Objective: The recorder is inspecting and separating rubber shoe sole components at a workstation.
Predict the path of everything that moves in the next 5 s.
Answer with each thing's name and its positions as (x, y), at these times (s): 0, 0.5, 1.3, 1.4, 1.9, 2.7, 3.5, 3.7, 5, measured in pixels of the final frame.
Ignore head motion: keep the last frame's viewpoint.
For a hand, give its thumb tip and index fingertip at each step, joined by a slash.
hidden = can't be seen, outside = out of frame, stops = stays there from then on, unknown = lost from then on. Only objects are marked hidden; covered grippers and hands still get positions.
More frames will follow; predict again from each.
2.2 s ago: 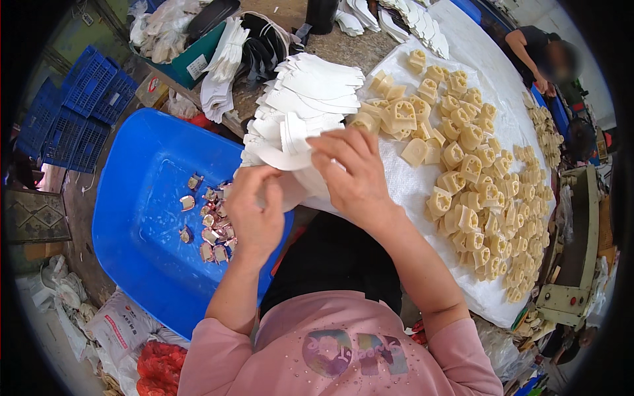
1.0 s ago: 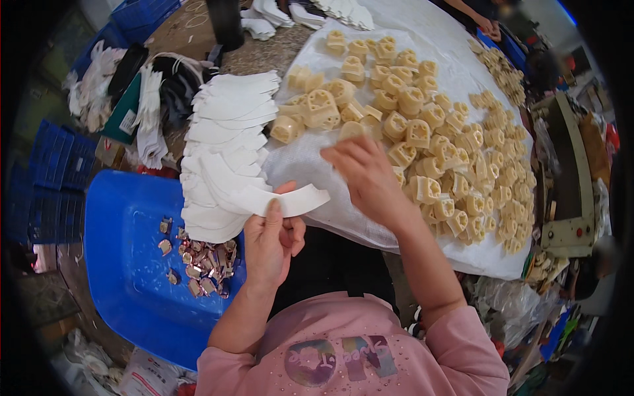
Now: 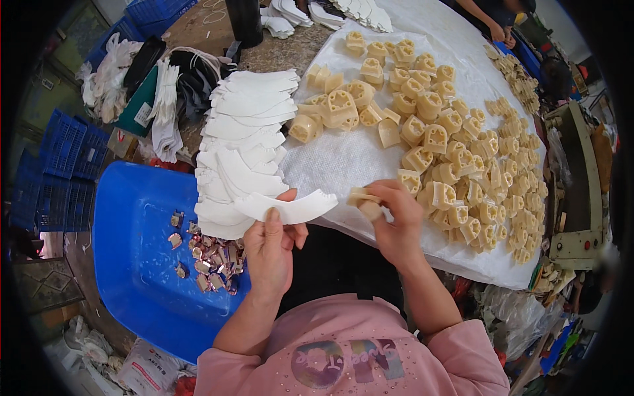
curved white strip with metallic pink face: (287, 211) (320, 223) (322, 229) (325, 224) (339, 223) (339, 241) (353, 229) (348, 229) (346, 231)
beige plastic shoe heel: (363, 199) (351, 242) (345, 232) (344, 224) (350, 220) (343, 235) (355, 238) (356, 234) (358, 231)
left hand: (270, 208)/(292, 192) (320, 229)/(343, 212) (317, 231)/(325, 215) (322, 227)/(330, 215) (329, 232)/(331, 211) (347, 240)/(344, 240) (343, 250)/(347, 248) (345, 243)/(347, 239) (354, 236)/(352, 226)
right hand: (366, 209)/(366, 190) (353, 236)/(366, 231) (358, 241)/(358, 232) (361, 239)/(357, 233) (362, 228)/(356, 221) (353, 244)/(349, 237) (381, 233)/(364, 228) (377, 233)/(358, 226) (359, 231)/(363, 220)

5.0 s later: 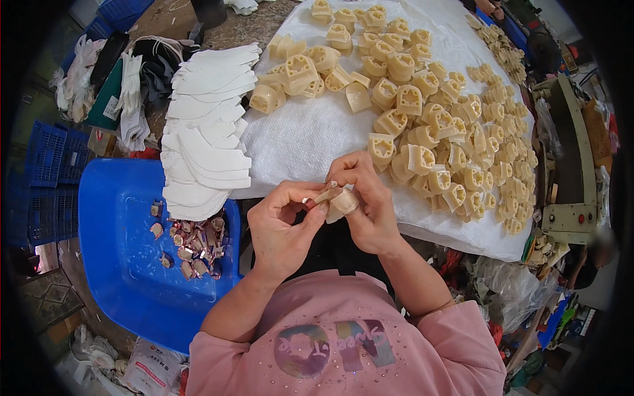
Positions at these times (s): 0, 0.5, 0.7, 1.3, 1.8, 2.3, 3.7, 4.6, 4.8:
curved white strip with metallic pink face: (314, 201) (331, 208) (335, 217) (324, 221) (329, 230) (327, 213) (310, 225) (323, 251) (332, 263)
beige plastic shoe heel: (327, 200) (329, 206) (339, 213) (335, 230) (337, 240) (336, 223) (323, 232) (327, 243) (332, 253)
left hand: (323, 207)/(320, 195) (327, 216)/(322, 214) (330, 230)/(335, 232) (324, 222)/(327, 182) (332, 237)/(323, 192) (321, 224)/(322, 176) (295, 238)/(299, 173) (332, 252)/(324, 224) (340, 260)/(324, 239)
right hand: (329, 200)/(332, 189) (348, 219)/(343, 198) (343, 224)/(335, 181) (340, 233)/(332, 207) (339, 233)/(317, 219) (350, 223)/(329, 195) (356, 224)/(353, 198) (341, 221)/(337, 222) (351, 229)/(334, 234)

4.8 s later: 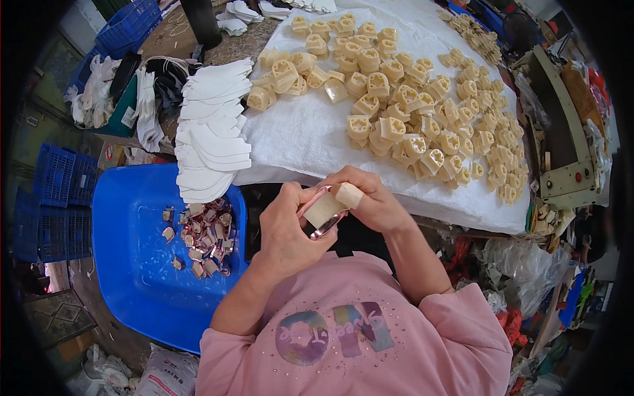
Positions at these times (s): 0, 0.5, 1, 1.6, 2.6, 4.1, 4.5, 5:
curved white strip with metallic pink face: (323, 220) (318, 205) (308, 192) (190, 218) hidden hidden hidden hidden
beige plastic shoe heel: (322, 210) (313, 198) (306, 196) (189, 218) hidden hidden hidden hidden
curved white strip with metallic pink face: (214, 146) (214, 146) (214, 146) (217, 149) (223, 148) (289, 133) (276, 139) (280, 139)
left hand: (332, 220)/(313, 196) (329, 204)/(299, 189) (322, 198)/(292, 190) (200, 220)/(181, 206) (209, 165)/(196, 146) (185, 146)/(186, 139) (202, 153)/(203, 131) (230, 150)/(219, 126)
right hand: (335, 186)/(322, 193) (332, 179)/(310, 178) (314, 185)/(302, 175) (262, 158)/(259, 141) (266, 156)/(259, 148) (339, 111)/(349, 103) (307, 137)/(303, 126) (308, 142)/(300, 130)

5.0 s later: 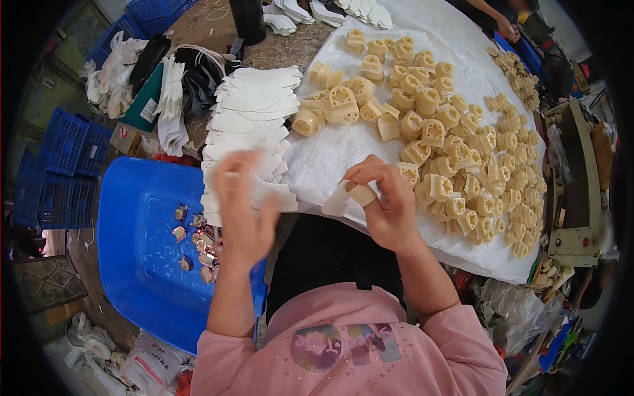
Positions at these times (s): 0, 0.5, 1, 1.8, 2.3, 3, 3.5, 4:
curved white strip with metallic pink face: (338, 200) (337, 205) (304, 202) (304, 197) (324, 210) (332, 207) (347, 212) (354, 226)
beige plastic shoe heel: (390, 111) (372, 130) (352, 150) (366, 215) (349, 225) (348, 213) (349, 210) (354, 230)
beige plastic shoe heel: (388, 127) (388, 127) (341, 169) (331, 163) stops
left hand: (269, 184)/(259, 156) (332, 210)/(344, 200) (305, 203)/(320, 200) (291, 197)/(309, 182) (319, 216)/(341, 198) (311, 212)/(318, 206) (331, 222)/(338, 209) (352, 224)/(346, 224)
right hand: (356, 192)/(354, 183) (399, 122)/(389, 109) (363, 154)/(355, 141) (361, 224)/(374, 192) (351, 223)/(360, 214) (360, 222)/(357, 216) (358, 224)/(352, 219) (362, 236)/(351, 228)

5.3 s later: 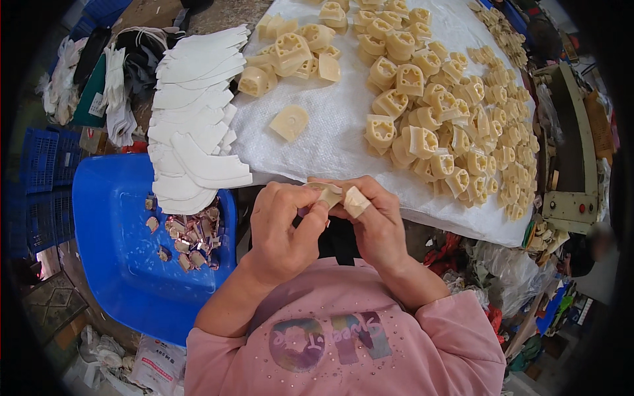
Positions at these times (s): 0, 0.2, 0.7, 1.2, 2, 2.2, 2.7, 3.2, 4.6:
curved white strip with metallic pink face: (318, 188) (317, 182) (322, 208) (311, 187) (319, 191) (325, 195) (322, 189) (305, 189) (291, 185)
beige plastic shoe heel: (327, 195) (321, 185) (321, 203) (318, 192) (323, 199) (333, 202) (332, 187) (316, 202) (304, 189)
left hand: (318, 208)/(322, 205) (309, 199)/(312, 194) (315, 210)/(311, 212) (313, 186)/(304, 182) (322, 194)/(315, 191) (329, 198)/(321, 196) (315, 225)/(324, 199) (306, 197)/(301, 154) (259, 188)/(280, 135)
right hand: (350, 191)/(327, 188) (338, 189)/(320, 181) (326, 198)/(314, 178) (328, 189)/(320, 173) (331, 189)/(330, 185) (333, 187)/(332, 181) (335, 204)/(332, 149) (317, 207)/(312, 178) (336, 171)/(326, 147)

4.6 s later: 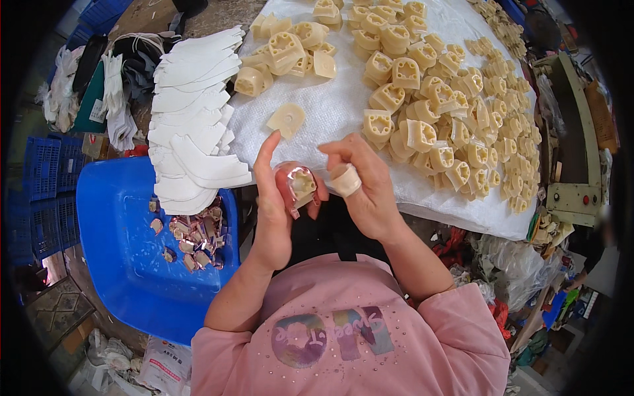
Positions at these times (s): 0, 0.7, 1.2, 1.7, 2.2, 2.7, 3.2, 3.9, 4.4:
curved white strip with metallic pink face: (287, 182) (310, 206) (322, 202) (319, 194) (307, 193) (195, 237) hidden hidden hidden
beige plastic shoe heel: (301, 186) (313, 195) (318, 195) (311, 185) (299, 187) (192, 236) hidden hidden hidden
curved white strip with metallic pink face: (205, 165) (205, 165) (205, 165) (205, 165) (205, 165) (204, 170) (202, 172) (259, 65) (244, 189)
left hand: (255, 186)/(277, 133) (315, 205)/(310, 171) (335, 201)/(316, 177) (319, 188)/(308, 161) (313, 188)/(289, 153) (198, 235)/(176, 220) (247, 190)/(255, 175) (220, 178)/(238, 175) (240, 173)/(273, 155)
right hand: (331, 167)/(321, 143) (327, 179)/(325, 183) (334, 173)/(320, 181) (327, 168)/(309, 165) (313, 174)/(304, 161) (269, 176)/(248, 155) (255, 169)/(242, 152) (379, 71)/(372, 21) (310, 171)/(292, 165)

